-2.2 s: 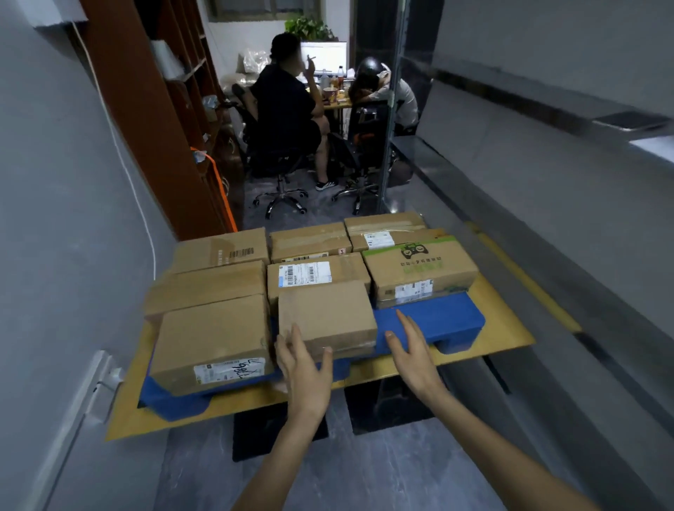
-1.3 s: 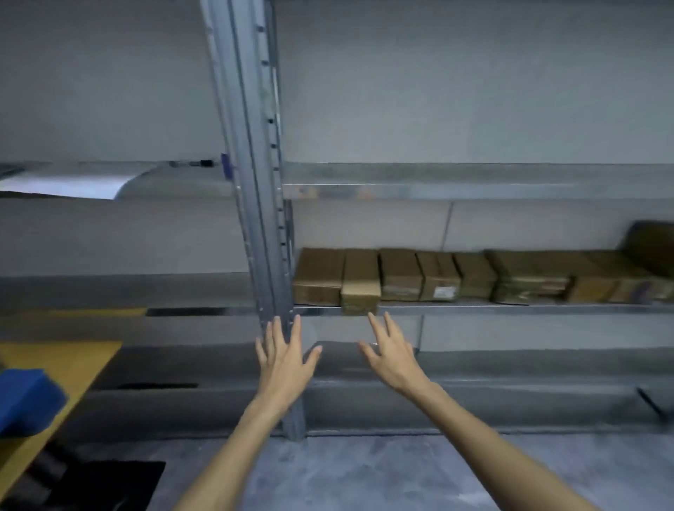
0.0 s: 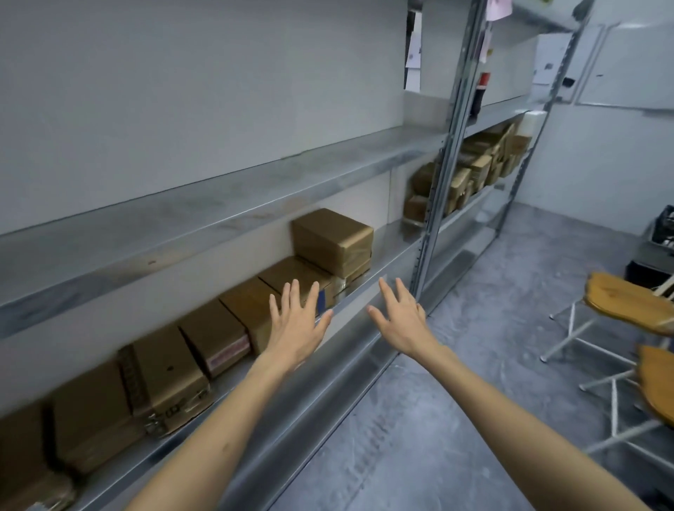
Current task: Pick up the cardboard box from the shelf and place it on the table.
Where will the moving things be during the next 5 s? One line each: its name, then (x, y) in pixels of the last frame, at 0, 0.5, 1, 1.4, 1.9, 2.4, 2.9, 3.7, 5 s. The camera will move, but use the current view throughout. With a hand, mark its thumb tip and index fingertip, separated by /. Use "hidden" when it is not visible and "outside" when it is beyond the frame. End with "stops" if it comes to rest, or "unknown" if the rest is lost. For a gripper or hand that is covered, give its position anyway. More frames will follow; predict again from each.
plain tan cardboard box: (333, 240) (333, 240) (328, 243) (331, 253) (329, 255) (298, 329) outside hidden hidden
left hand: (327, 307)/(312, 280) (356, 250)/(339, 239) (338, 230)/(318, 224) (333, 230)/(312, 223) (337, 237)/(318, 232) (343, 307)/(308, 307) outside unknown
right hand: (368, 304)/(383, 276) (386, 246)/(387, 229) (355, 225)/(351, 219) (342, 221)/(336, 214) (352, 225)/(342, 219) (331, 274)/(306, 268) outside unknown

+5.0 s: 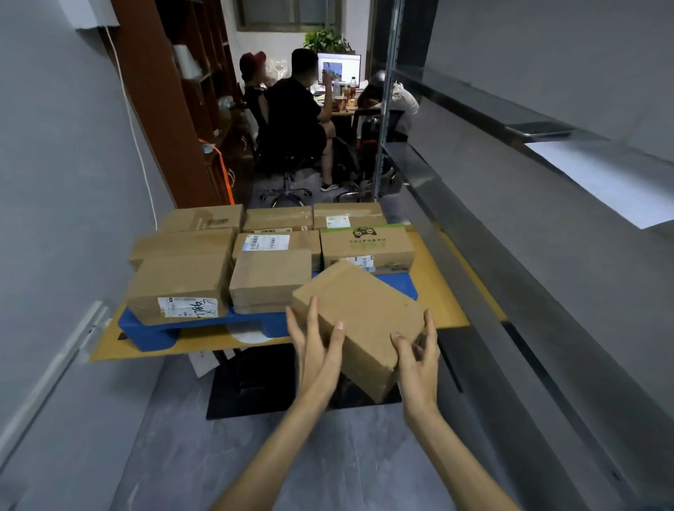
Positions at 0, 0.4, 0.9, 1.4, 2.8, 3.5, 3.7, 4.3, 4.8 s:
plain tan cardboard box: (361, 327) (377, 290) (369, 274) stops
left hand: (345, 322)/(316, 293) (360, 292)/(341, 272) (362, 282)/(339, 266) (360, 283)/(336, 268) (441, 337)/(425, 302) outside outside outside outside
right hand: (392, 332)/(427, 307) (407, 288)/(421, 263) (392, 275)/(395, 252) (391, 272)/(394, 250) (513, 368)/(539, 348) outside outside outside outside

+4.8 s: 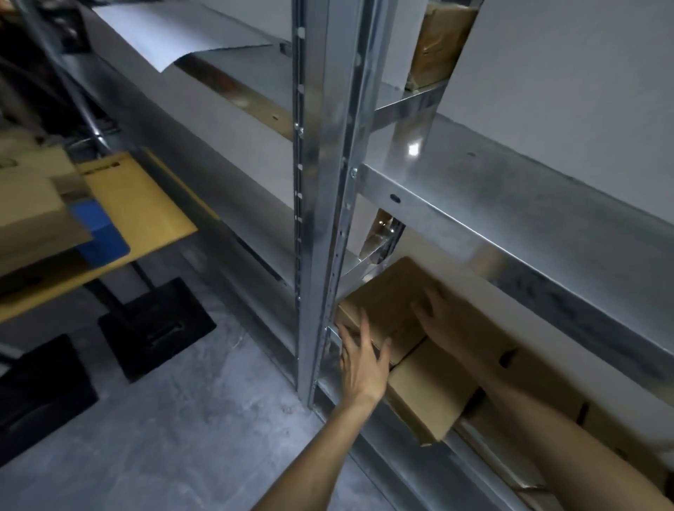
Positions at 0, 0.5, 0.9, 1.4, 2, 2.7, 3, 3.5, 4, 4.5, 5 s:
cardboard box with green and red print: (390, 306) (392, 312) (377, 331) (301, 397) outside outside outside outside outside outside outside
left hand: (392, 337)/(364, 305) (400, 346)/(371, 316) (387, 362)/(355, 341) (258, 451)/(243, 425) outside outside outside outside outside outside outside
right hand: (416, 302)/(426, 283) (416, 307)/(421, 283) (404, 324)/(406, 298) (342, 379)/(336, 345) outside/(26, 485) outside outside outside outside outside outside

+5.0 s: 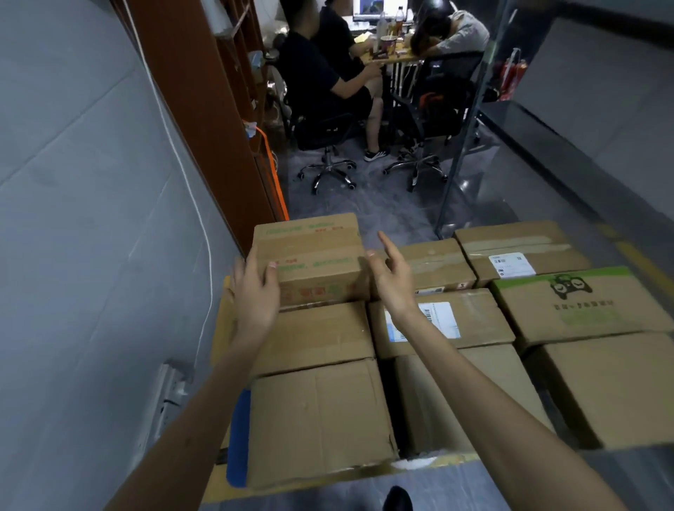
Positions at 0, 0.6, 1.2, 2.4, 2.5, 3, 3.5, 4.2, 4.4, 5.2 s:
left hand: (270, 262)/(260, 242) (494, 362)/(486, 311) unknown
right hand: (369, 252)/(378, 232) (625, 426)/(650, 395) unknown

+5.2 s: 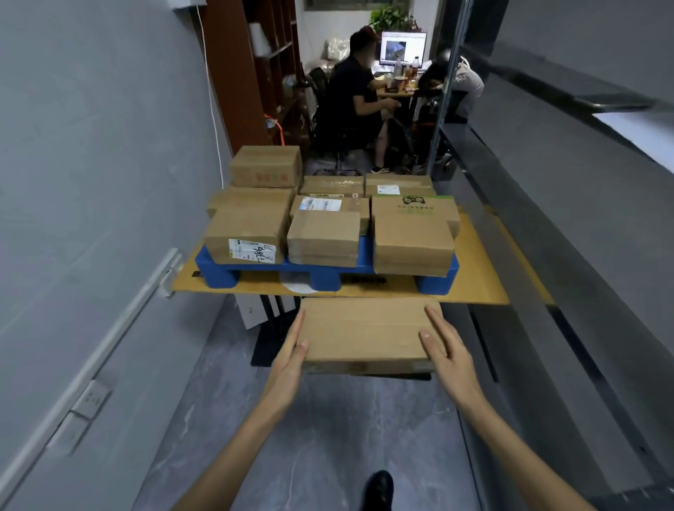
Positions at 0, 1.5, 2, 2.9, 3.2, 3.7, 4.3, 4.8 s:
long narrow cardboard box: (369, 334) (340, 189) (344, 177) (337, 173) stops
left hand: (307, 334)/(303, 308) (303, 174)/(300, 172) (316, 165)/(309, 159) (346, 157)/(344, 150) (389, 168)/(395, 153) (488, 253)/(518, 231) outside unknown
right hand: (423, 333)/(426, 307) (367, 173)/(373, 162) (368, 161)/(374, 155) (376, 160)/(385, 153) (409, 174)/(426, 164) (519, 282)/(574, 282) outside unknown

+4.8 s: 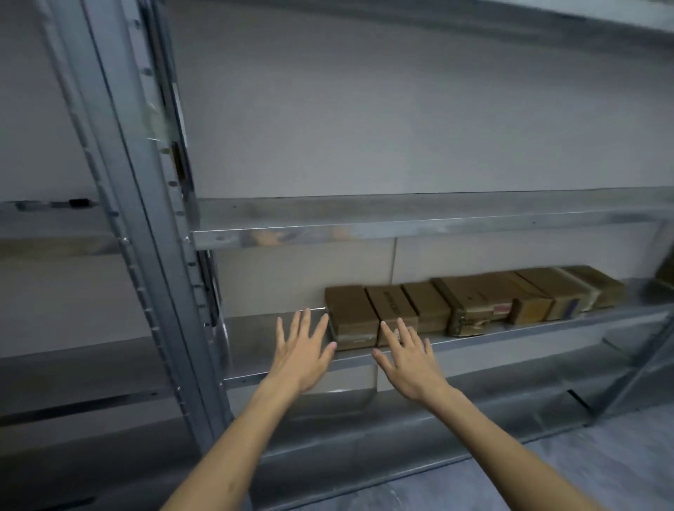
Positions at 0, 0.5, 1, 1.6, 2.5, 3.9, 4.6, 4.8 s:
small taped cardboard box: (351, 315) (351, 315) (351, 315) (344, 317) (314, 359) outside outside outside
left hand: (332, 339)/(322, 309) (350, 304)/(337, 286) (350, 310)/(329, 301) (367, 309)/(339, 313) (316, 361)/(286, 369) outside unknown
right hand: (375, 349)/(385, 320) (367, 304)/(370, 289) (359, 298)/(351, 286) (352, 300)/(339, 289) (317, 342)/(297, 330) outside outside outside

